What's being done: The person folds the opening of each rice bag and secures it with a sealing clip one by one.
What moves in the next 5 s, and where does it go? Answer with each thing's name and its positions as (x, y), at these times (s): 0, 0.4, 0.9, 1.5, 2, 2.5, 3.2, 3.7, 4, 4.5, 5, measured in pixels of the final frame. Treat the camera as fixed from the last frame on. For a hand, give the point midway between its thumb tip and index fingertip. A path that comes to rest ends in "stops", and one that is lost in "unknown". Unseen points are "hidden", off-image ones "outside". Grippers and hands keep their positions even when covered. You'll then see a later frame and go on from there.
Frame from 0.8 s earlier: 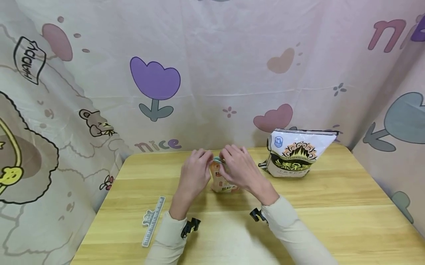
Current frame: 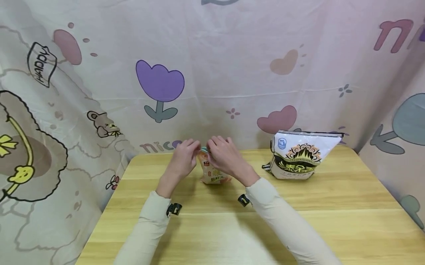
small peach rice bag: (213, 171) (200, 167) (183, 164) (174, 164) (175, 164) (182, 168) (177, 164) stops
teal sealing clip: (205, 149) (189, 146) (171, 145) (163, 146) (167, 148) (182, 153) (178, 152) stops
left hand: (195, 151) (179, 149) (159, 147) (150, 149) (155, 148) (173, 153) (205, 153) (239, 151) (258, 148) (280, 140) (296, 135)
right hand: (204, 153) (189, 149) (169, 147) (161, 148) (169, 147) (196, 147) (239, 154) (266, 159) (286, 158) (310, 148) (318, 141)

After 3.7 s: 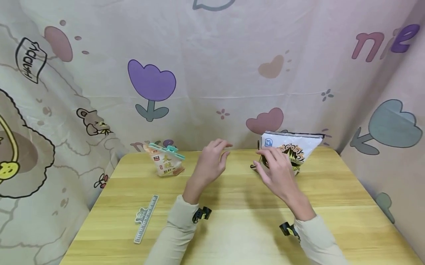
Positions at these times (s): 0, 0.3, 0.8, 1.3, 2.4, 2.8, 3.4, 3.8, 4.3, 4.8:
large white and black rice bag: (292, 153) (292, 153) (292, 153) (286, 155) (286, 158) (281, 161) (266, 166) (252, 169) (236, 173) (230, 172)
left hand: (227, 150) (246, 147) (266, 140) (281, 135) (275, 141) (270, 144) (253, 152) (239, 155) (222, 157) (216, 153)
right hand: (253, 158) (271, 157) (293, 148) (301, 141) (295, 142) (292, 145) (274, 150) (259, 154) (241, 157) (236, 155)

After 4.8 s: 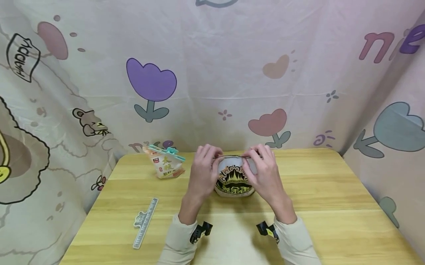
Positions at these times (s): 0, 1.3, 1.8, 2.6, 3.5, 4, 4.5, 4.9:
left hand: (218, 156) (209, 162) (206, 166) (216, 164) stops
right hand: (239, 159) (217, 160) stops

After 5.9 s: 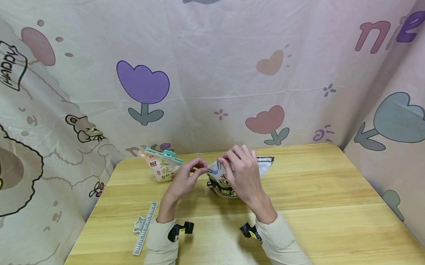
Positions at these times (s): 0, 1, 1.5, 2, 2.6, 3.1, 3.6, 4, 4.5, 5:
left hand: (203, 170) (213, 164) (210, 166) (206, 170) (202, 171) (198, 176) (171, 189) (151, 197) (138, 213) (135, 222)

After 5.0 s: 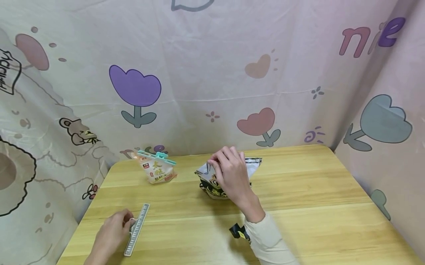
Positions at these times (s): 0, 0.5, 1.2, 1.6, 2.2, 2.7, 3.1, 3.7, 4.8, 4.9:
white ribbed sealing clip: (136, 230) (138, 228) (151, 206) (159, 196) (168, 181) (175, 170) (181, 166) (185, 163) (188, 164) (189, 165)
left hand: (127, 223) (129, 221) (141, 204) (148, 194) (157, 177) (167, 167) (176, 164) (183, 159) (185, 162) (187, 163)

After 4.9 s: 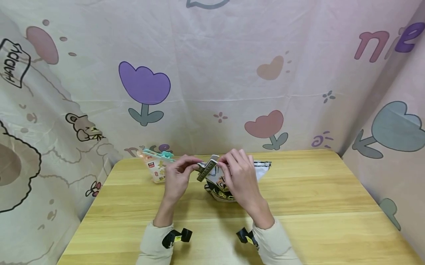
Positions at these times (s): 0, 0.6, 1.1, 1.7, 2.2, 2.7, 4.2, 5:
large white and black rice bag: (223, 184) (230, 182) (230, 182) (230, 182) (230, 182) (230, 182) (233, 183) (228, 173)
white ribbed sealing clip: (207, 168) (208, 168) (209, 169) (212, 169) (214, 168) (216, 164) hidden hidden
left hand: (195, 163) (196, 163) (198, 164) (203, 165) (203, 165) (209, 165) (228, 162) (219, 145)
right hand: (214, 164) (232, 166) (241, 165) (239, 164) (239, 163) (240, 164) (239, 165) (228, 146)

